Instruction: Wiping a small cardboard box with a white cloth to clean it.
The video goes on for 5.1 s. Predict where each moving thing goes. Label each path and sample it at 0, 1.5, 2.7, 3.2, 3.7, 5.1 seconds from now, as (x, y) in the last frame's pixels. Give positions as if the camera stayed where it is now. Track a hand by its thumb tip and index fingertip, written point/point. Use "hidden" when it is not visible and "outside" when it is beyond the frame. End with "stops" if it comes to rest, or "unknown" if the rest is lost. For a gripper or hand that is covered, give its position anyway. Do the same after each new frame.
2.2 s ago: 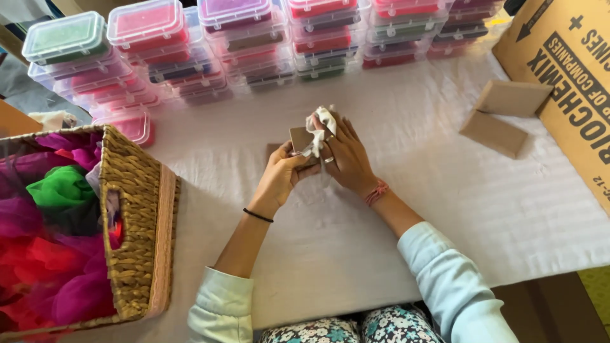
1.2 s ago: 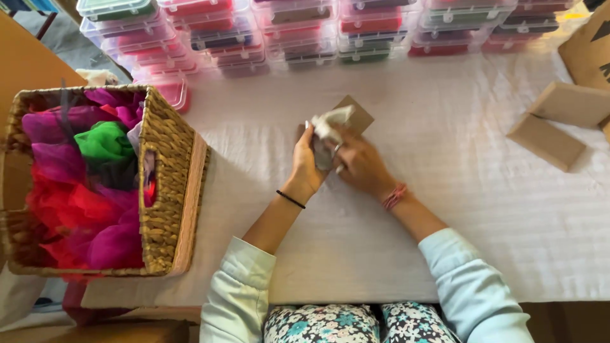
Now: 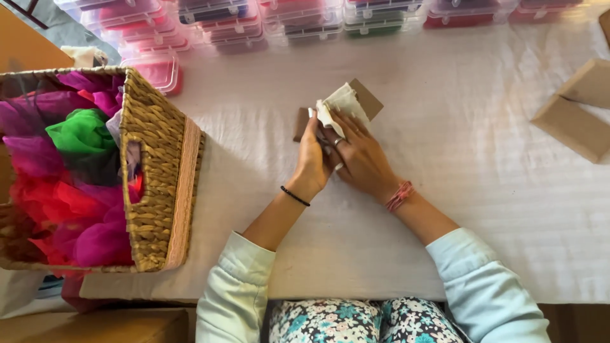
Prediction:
white cloth: (340, 107) (341, 101) (392, 90) (374, 96) (410, 117) (352, 81)
small flat brown cardboard box: (356, 105) (364, 104) (361, 119) (370, 152) (329, 112) (329, 95)
left hand: (312, 111)/(335, 107) (312, 109)/(333, 108) (332, 119)/(347, 107) (367, 150)/(367, 123) (305, 94)/(335, 87) (305, 87)/(333, 79)
right hand: (336, 143)/(326, 113) (338, 136)/(327, 107) (401, 109)/(383, 82) (396, 113)/(400, 84) (432, 94)/(430, 83) (350, 127)/(337, 94)

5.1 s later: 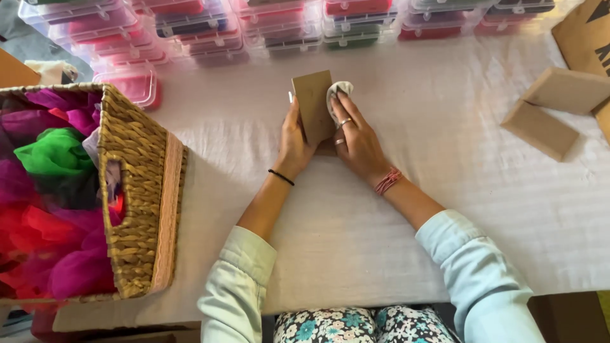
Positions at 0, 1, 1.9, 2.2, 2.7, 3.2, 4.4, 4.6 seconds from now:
white cloth: (338, 93) (327, 100) (336, 93) (343, 91) (320, 124) (315, 128) (343, 105) (344, 105)
small flat brown cardboard box: (315, 107) (337, 108) (329, 117) (319, 110) (315, 104) (313, 104) (327, 112) (328, 113)
left hand: (290, 100)/(318, 91) (311, 105)/(325, 101) (310, 103)/(327, 99) (293, 98)/(319, 95) (290, 100)/(321, 97) (288, 98)/(320, 96) (314, 103)/(319, 91) (317, 104)/(324, 94)
right hand: (338, 139)/(324, 106) (344, 133)/(327, 103) (345, 129)/(327, 102) (345, 132)/(327, 108) (332, 150)/(317, 130) (327, 144)/(314, 133) (350, 136)/(336, 112) (350, 133)/(339, 111)

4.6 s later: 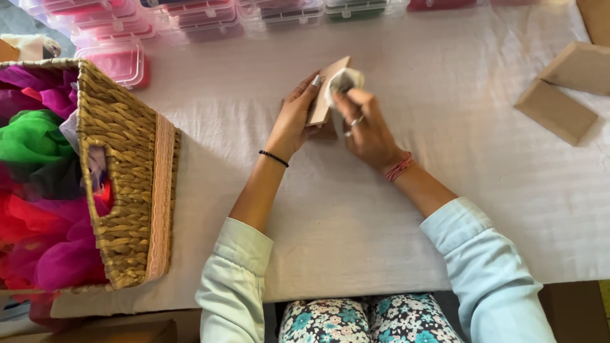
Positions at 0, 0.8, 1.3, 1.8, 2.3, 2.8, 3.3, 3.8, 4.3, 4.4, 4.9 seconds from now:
white cloth: (343, 84) (338, 86) (358, 72) (337, 89) (356, 66) (364, 60) (340, 90) (365, 101) (371, 97) (375, 94) (349, 118)
small flat brown cardboard box: (327, 92) (325, 93) (335, 109) (324, 89) (332, 94) (332, 85) (361, 76) (334, 101) (347, 117) (343, 108) (316, 95)
left hand: (315, 83)/(322, 72) (313, 85)/(323, 76) (331, 92)/(339, 106) (308, 79)/(333, 86) (315, 77)/(336, 88) (309, 78)/(334, 79) (316, 72)/(337, 91) (324, 89)/(328, 101) (339, 98)/(339, 101) (330, 90)/(331, 95) (301, 83)/(302, 83)
right hand: (349, 114)/(337, 90) (350, 113)/(335, 85) (358, 105)/(353, 63) (343, 118)/(331, 94) (352, 108)/(338, 85) (357, 106)/(344, 79) (335, 126)/(326, 103) (372, 89)/(366, 76) (382, 88)/(373, 75) (383, 87)/(376, 73) (348, 113)/(344, 103)

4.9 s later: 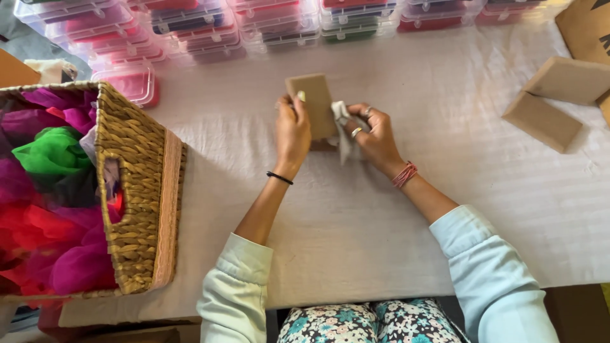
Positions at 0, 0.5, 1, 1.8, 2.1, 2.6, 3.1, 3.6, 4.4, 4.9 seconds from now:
white cloth: (344, 128) (342, 131) (355, 116) (328, 106) (347, 87) (318, 115) (355, 85) (370, 95) (340, 97) (342, 104)
small flat brown cardboard box: (313, 107) (301, 96) (320, 96) (335, 87) (339, 119) (312, 94) (344, 128) (341, 119) (419, 93) (419, 93)
small flat cardboard box with black print: (322, 145) (322, 145) (322, 145) (322, 145) (322, 145) (322, 145) (322, 145) (325, 134) (328, 118) (321, 127)
left hand: (298, 96)/(299, 96) (292, 95)/(291, 94) (323, 102)/(313, 101) (309, 93)/(339, 94) (327, 101)/(350, 103) (288, 88)/(328, 91) (336, 106)/(349, 122) (317, 100)/(320, 103) (313, 109)/(324, 99) (305, 107)/(329, 109)
right hand: (343, 122)/(339, 114) (340, 118)/(337, 115) (354, 107)/(355, 105) (335, 130)/(328, 113) (363, 114)/(349, 89) (342, 143)/(317, 128) (356, 112)/(353, 90) (370, 91)/(364, 86) (344, 123)/(339, 96) (334, 145)/(322, 116)

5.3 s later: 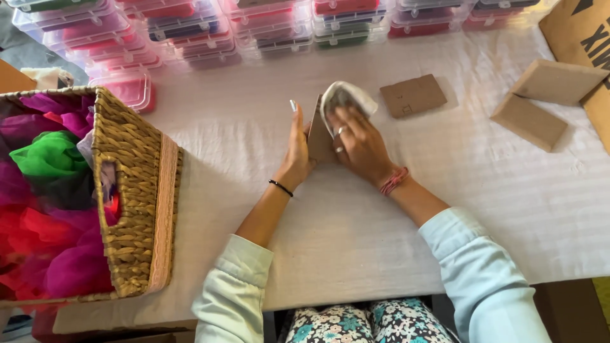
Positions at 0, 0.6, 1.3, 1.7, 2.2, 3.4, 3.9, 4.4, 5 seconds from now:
white cloth: (347, 101) (323, 127) (338, 102) (337, 101) (330, 108) (337, 108) (324, 121) (319, 127) (346, 99)
small flat cardboard box with black print: (321, 133) (322, 114) (311, 122) (311, 122) (304, 117) (311, 118) (326, 108) (325, 107) (319, 125)
left hand: (294, 107)/(333, 118) (285, 108)/(326, 118) (294, 115)/(312, 110) (295, 115)/(314, 108) (283, 113)/(307, 107) (292, 114)/(316, 109) (303, 115)/(324, 113) (298, 112)/(328, 117) (285, 109)/(326, 113)
right hand: (337, 138)/(329, 118) (331, 159)/(315, 140) (337, 138)/(323, 115) (332, 141)/(321, 113) (332, 149)/(313, 125) (335, 142)/(322, 113) (328, 152)/(307, 133) (320, 156)/(308, 138) (336, 130)/(328, 108)

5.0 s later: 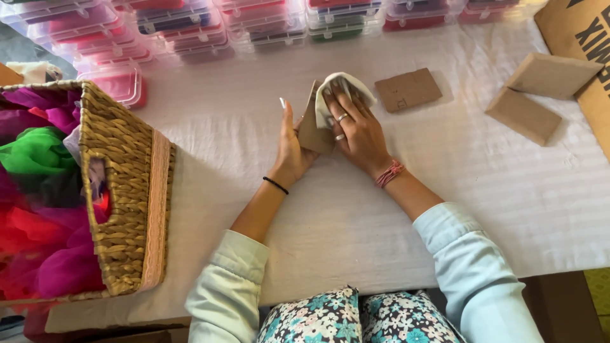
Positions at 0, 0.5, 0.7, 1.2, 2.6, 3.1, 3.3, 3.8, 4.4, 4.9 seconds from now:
white cloth: (343, 93) (336, 96) (315, 113) (341, 90) (326, 109) (316, 115) (326, 110) (338, 102) (345, 93) (353, 90)
small flat cardboard box with black print: (315, 120) (311, 117) (325, 100) (316, 119) (327, 97) (307, 98) (307, 105) (313, 111) (314, 117) (325, 135)
left hand: (282, 103)/(323, 107) (278, 101)/(323, 105) (277, 104)/(319, 109) (285, 103)/(323, 110) (293, 109)/(319, 109) (281, 107)/(309, 107) (285, 105)/(312, 105) (291, 104)/(318, 105) (292, 105)/(322, 106) (311, 111)/(331, 110)
right hand: (333, 125)/(325, 102) (331, 137)/(319, 109) (321, 143)/(308, 119) (334, 123)/(328, 94) (312, 150)/(304, 116) (314, 150)/(300, 122) (317, 143)/(307, 116) (332, 132)/(321, 106) (331, 130)/(324, 95) (334, 115)/(342, 80)

